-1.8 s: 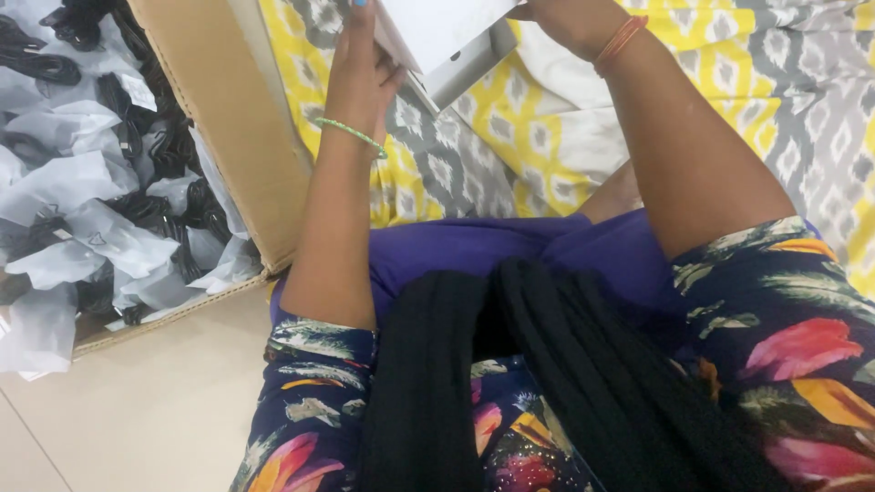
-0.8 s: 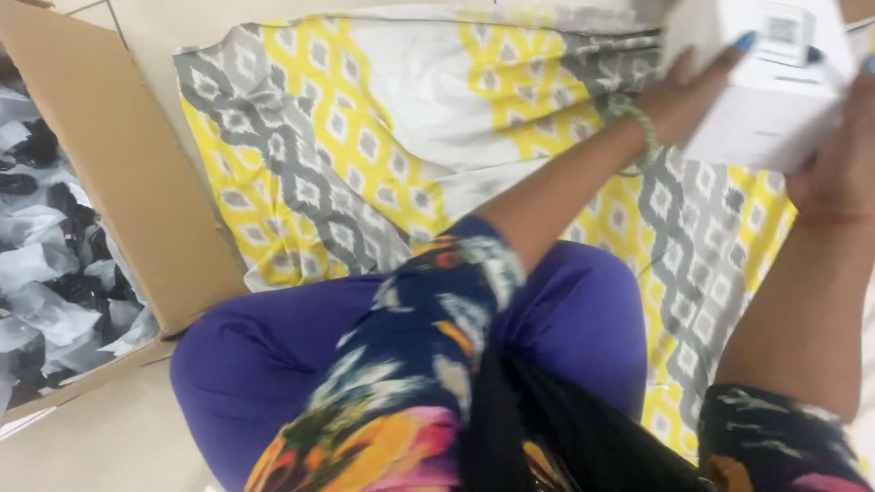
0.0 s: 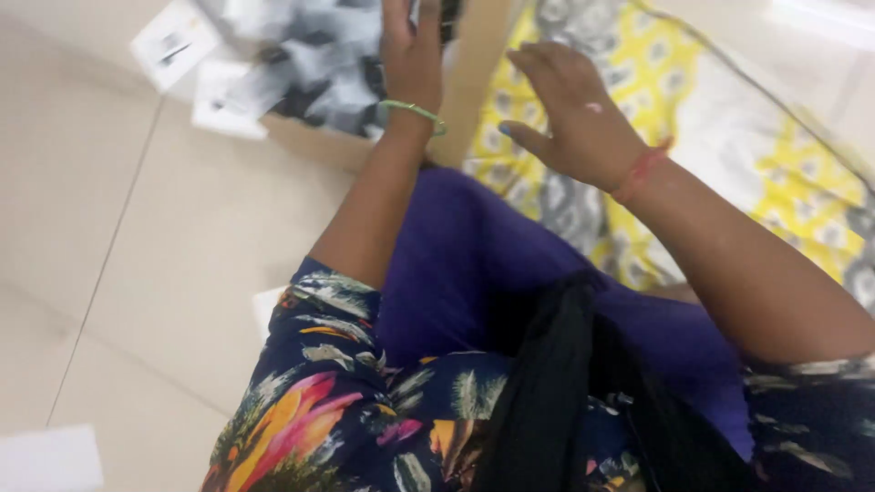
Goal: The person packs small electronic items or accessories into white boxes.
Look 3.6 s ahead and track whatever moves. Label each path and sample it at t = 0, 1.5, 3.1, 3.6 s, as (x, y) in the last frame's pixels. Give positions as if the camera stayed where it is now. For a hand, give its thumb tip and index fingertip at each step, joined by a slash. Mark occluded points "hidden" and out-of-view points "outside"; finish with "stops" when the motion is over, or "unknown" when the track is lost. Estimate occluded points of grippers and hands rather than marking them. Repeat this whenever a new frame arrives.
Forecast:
white product box: (269, 312) (784, 20) (750, 64) (738, 73)
left hand: (437, 8)/(425, 0) (675, 38)/(669, 62) (707, 70)/(713, 23) (708, 39)/(701, 26)
right hand: (512, 135)/(518, 61) (721, 136)/(836, 47) unknown

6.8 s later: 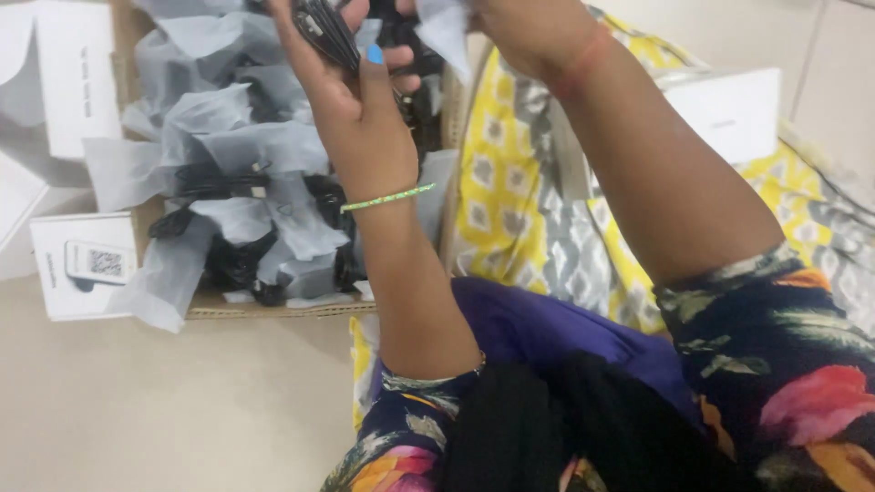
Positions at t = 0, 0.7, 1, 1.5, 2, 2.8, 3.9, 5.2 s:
white product box: (697, 123) (679, 113) (674, 111) (667, 122) (684, 124) (670, 125) (650, 116) (632, 95)
coiled black cable: (325, 33) (611, 58) (601, 45) (593, 58) (609, 58) (608, 56) (583, 56) hidden
plastic-wrapped adapter: (444, 30) (667, 151) (661, 152) (691, 161) (679, 165) hidden hidden hidden
left hand: (374, 50)/outside (595, 146)/(632, 32) (597, 139)/(615, 31) (597, 153)/(610, 44) (611, 140)/(621, 40) (604, 145)/(640, 75) (592, 125)/(597, 46) (614, 131)/(619, 119)
right hand: outside (665, 160)/(651, 147) (651, 160)/(649, 149) (694, 145)/(685, 133) (688, 138)/(673, 129) (656, 155)/(670, 132) (648, 138)/(655, 129) (645, 106)/(649, 103)

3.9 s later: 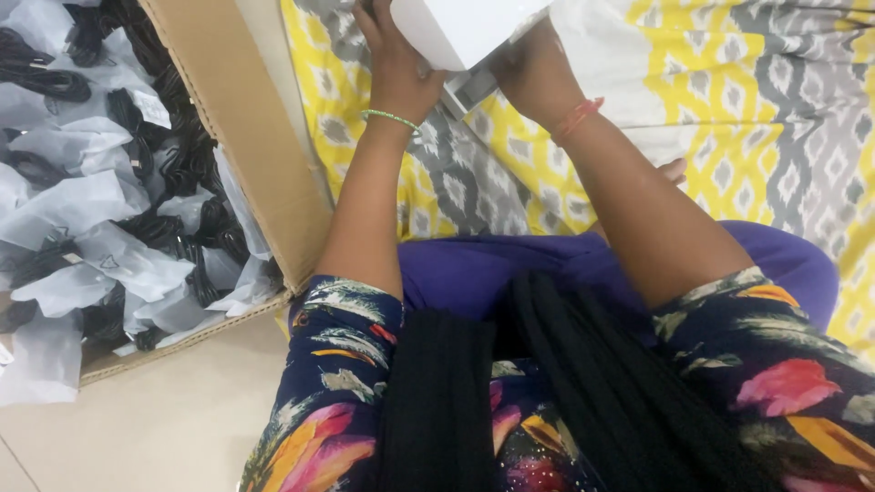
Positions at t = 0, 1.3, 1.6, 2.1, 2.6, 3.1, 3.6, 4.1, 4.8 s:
white product box: (469, 38) (437, 25) (432, 8) (437, 15) (432, 18) (452, 8) (448, 10) (452, 10) (477, 22)
coiled black cable: (366, 8) hidden hidden hidden (440, 65) hidden hidden hidden hidden
left hand: (443, 64)/outside (448, 69)/(449, 52) (452, 58)/(452, 50) (448, 54)/(450, 43) (418, 59)/(369, 80) (426, 34)/outside (419, 32)/outside (412, 34)/outside (444, 97)/outside
right hand: (495, 57)/(501, 42) (491, 16)/(500, 8) (493, 16)/(507, 13) (506, 26)/(507, 24) (481, 29)/(475, 4) (470, 48)/(477, 36) (466, 33)/(468, 30) (456, 57)/(459, 51) (593, 1)/outside

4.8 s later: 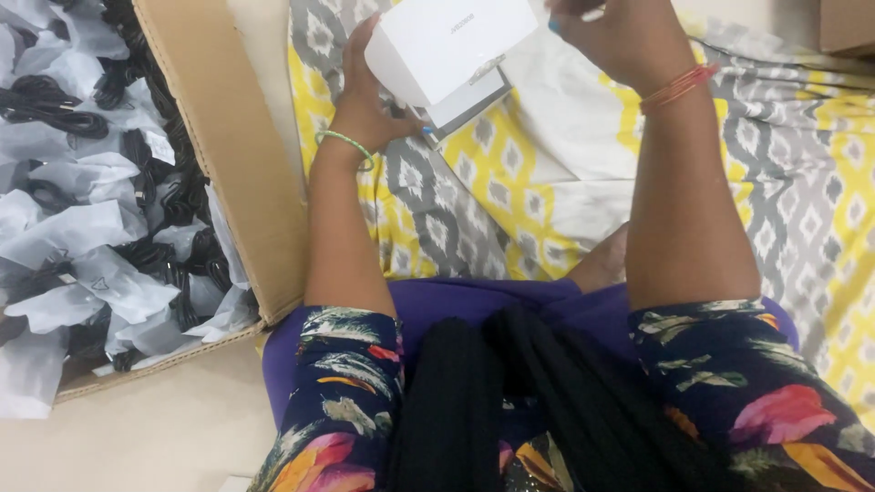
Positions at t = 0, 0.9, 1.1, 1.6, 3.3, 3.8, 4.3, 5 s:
white product box: (451, 61) (449, 69) (447, 70) (453, 75) (451, 81) (462, 94) (458, 91) (444, 96)
left hand: (426, 126)/(376, 17) (439, 115)/(373, 35) (425, 95)/(380, 41) (428, 104)/(373, 38) (441, 112)/(377, 45) (422, 88)/(389, 77) (424, 88)/(402, 85) (422, 103)/(395, 82)
right hand: (551, 46)/(549, 35) (496, 91)/(480, 29) (492, 73)/(488, 39) (496, 81)/(492, 46) unknown

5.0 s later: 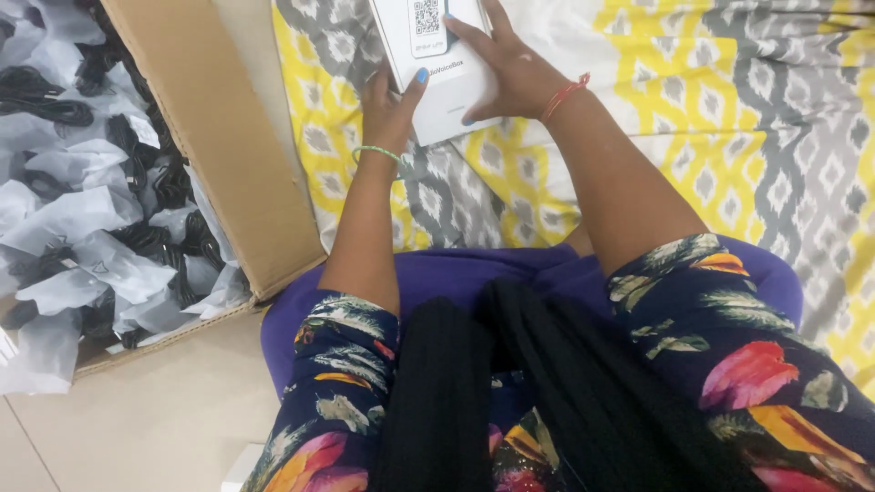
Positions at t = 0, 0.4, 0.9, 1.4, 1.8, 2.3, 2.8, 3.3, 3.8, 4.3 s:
white product box: (437, 66) (515, 31) outside outside hidden hidden hidden hidden hidden hidden
white product box: (242, 469) (242, 469) (242, 469) (242, 469) (242, 469) (266, 427) (122, 453) (467, 53) (472, 14) (461, 11)
left hand: (421, 74)/(394, 53) (480, 41)/outside outside (641, 38)/outside (197, 288)/(154, 278) (294, 394)/(283, 400) (191, 402)/(159, 372) (388, 50)/(344, 5) (454, 110)/(451, 59) (455, 110)/(453, 50)
right hand: (470, 115)/(449, 20) (534, 88)/outside outside (748, 103)/outside (321, 288)/(255, 256) (334, 395)/(250, 387) (233, 384)/(146, 313) (531, 48)/(544, 6) (473, 93)/(462, 96) (512, 67)/(525, 40)

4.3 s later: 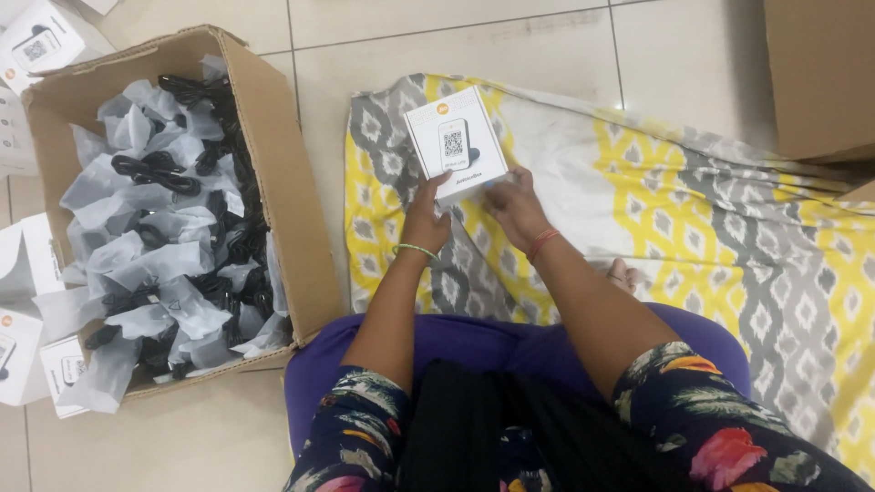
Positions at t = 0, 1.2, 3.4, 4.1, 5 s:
white product box: (455, 146) (441, 134) (345, 248) stops
coiled black cable: (155, 174) (155, 174) (155, 174) (105, 249) (15, 313)
left hand: (446, 216)/(448, 171) (422, 175)/(419, 156) (174, 251)/(154, 243) (150, 253)/(116, 242) (85, 299)/(89, 289)
right hand: (495, 188)/(507, 169) (473, 189)/(464, 149) unknown

